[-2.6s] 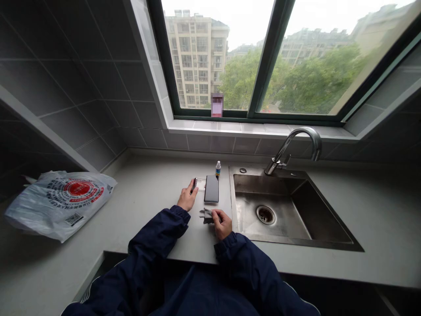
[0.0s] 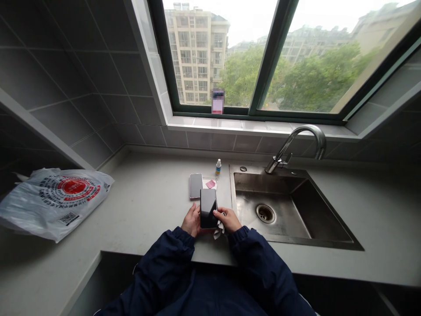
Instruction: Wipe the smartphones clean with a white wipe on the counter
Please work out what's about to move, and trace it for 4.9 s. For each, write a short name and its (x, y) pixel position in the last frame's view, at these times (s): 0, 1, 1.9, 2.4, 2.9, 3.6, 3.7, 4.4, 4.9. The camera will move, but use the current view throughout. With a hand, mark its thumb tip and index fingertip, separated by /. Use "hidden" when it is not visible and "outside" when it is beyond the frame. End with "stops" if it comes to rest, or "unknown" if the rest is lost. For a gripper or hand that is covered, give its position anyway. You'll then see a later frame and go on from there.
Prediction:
white-backed smartphone with black screen: (209, 208) (205, 216) (205, 212) (204, 222) (203, 213) stops
white wipe: (219, 230) (223, 202) (205, 221) (202, 204) (203, 231) (198, 205) (198, 208) (200, 231) (198, 210)
left hand: (196, 202)/(209, 204) (198, 206)/(216, 216) (197, 207)/(211, 208) (189, 207)/(206, 202) (187, 206)/(208, 207) (190, 207)/(201, 201) (190, 207)/(201, 201) (187, 207)/(205, 204) (186, 208)/(202, 204)
right hand: (213, 211)/(212, 213) (225, 203)/(225, 195) (203, 250)/(201, 227) (196, 217)/(195, 198) (200, 267)/(197, 237) (198, 224)/(198, 205) (195, 230)/(195, 209) (195, 261)/(191, 235) (195, 232)/(193, 212)

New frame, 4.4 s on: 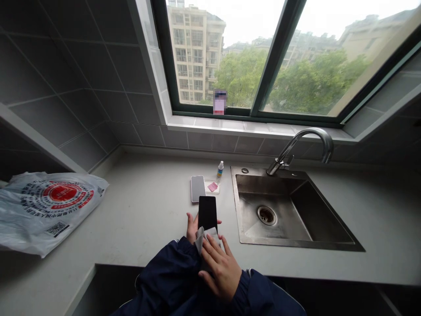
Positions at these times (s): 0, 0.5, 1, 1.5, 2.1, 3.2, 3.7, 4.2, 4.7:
white wipe: (206, 238) (202, 215) (207, 202) (206, 235) (200, 229) (201, 227) (212, 194) (204, 196) (203, 226)
left hand: (191, 212)/(210, 208) (190, 213)/(206, 209) (192, 212)/(204, 205) (190, 212)/(208, 209) (188, 211)/(214, 216) unknown
right hand: (203, 272)/(198, 244) (201, 240)/(198, 218) (202, 219)/(201, 204) (209, 262)/(203, 239) (200, 240)/(195, 234) (203, 239)/(200, 228) (213, 208)/(212, 195) (203, 207)/(200, 196) (204, 258)/(201, 234)

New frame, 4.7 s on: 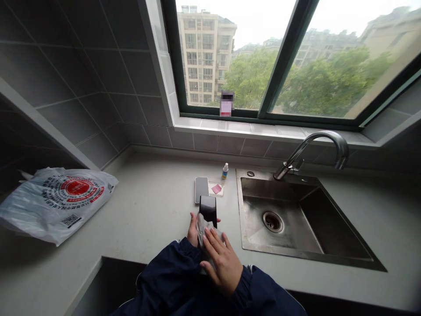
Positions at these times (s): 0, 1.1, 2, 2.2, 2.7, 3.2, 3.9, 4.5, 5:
white-backed smartphone with black screen: (208, 216) (211, 216) (208, 226) (210, 217) (209, 219) (211, 221) (211, 219) (211, 217) (208, 226)
white wipe: (204, 228) (205, 216) (207, 199) (206, 216) (205, 236) (207, 211) (206, 230) (200, 217) (211, 206)
left hand: (195, 213)/(215, 216) (196, 214)/(210, 212) (197, 213)/(210, 207) (195, 214)/(209, 210) stops
right hand: (204, 261)/(202, 236) (200, 239)/(200, 218) (205, 219)/(206, 202) (200, 235)/(198, 217) (206, 263)/(201, 241) (208, 234)/(205, 216) (200, 254)/(197, 232) (204, 241)/(199, 223) (213, 226)/(210, 212)

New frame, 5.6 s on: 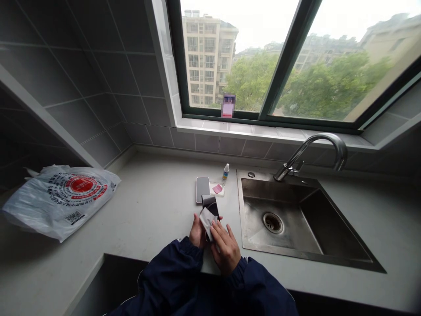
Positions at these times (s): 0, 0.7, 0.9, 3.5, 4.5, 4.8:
white-backed smartphone with black screen: (211, 217) (215, 217) (208, 223) (205, 224) stops
white wipe: (207, 220) (228, 231) (225, 238) (199, 211) (203, 206) (204, 214)
left hand: (196, 213)/(213, 209) (211, 221)/(210, 208) (213, 228)/(209, 207) (192, 213)/(209, 211) unknown
right hand: (218, 241)/(210, 226) (230, 223)/(230, 219) (224, 227)/(221, 224) (204, 240)/(195, 220) (206, 224)/(201, 204) (204, 242)/(203, 220)

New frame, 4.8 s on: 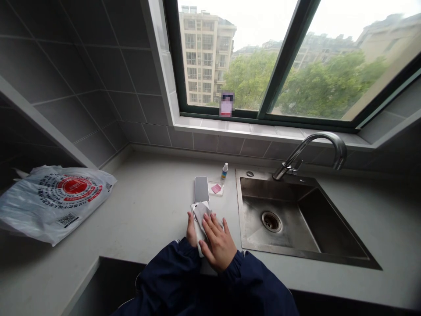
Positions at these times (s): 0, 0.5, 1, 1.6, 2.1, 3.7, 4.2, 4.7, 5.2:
white-backed smartphone with black screen: (203, 227) (202, 225) (198, 222) (197, 220) (198, 220) hidden (205, 226) stops
white wipe: (203, 215) (202, 217) (198, 209) (198, 223) (195, 211) (190, 206) (205, 208) (209, 219) (211, 223)
right hand: (203, 243)/(201, 221) (197, 251)/(200, 223) (195, 237)/(197, 213) (190, 259)/(192, 231) (185, 243)/(189, 218) (194, 212)/(190, 202) (208, 206)/(205, 196) (211, 225)/(207, 211) (211, 246)/(208, 226)

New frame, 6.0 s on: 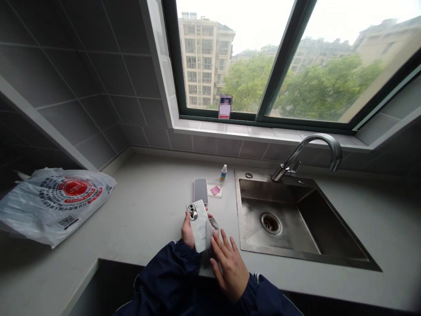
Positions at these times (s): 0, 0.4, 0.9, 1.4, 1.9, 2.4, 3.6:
white wipe: (212, 231) (203, 236) (206, 234) (223, 234) (223, 247) (207, 237) (220, 238)
left hand: (190, 212)/(206, 209) (191, 210)/(207, 210) (191, 211)/(204, 211) (193, 211)/(207, 205) (190, 210)/(206, 208) (190, 211)/(213, 214) (202, 212)/(208, 209)
right hand: (217, 259)/(210, 238) (204, 261)/(194, 245) (215, 244)/(207, 231) (220, 226)/(218, 227) (225, 235)/(222, 237) (212, 246)/(203, 227) (223, 240)/(216, 231)

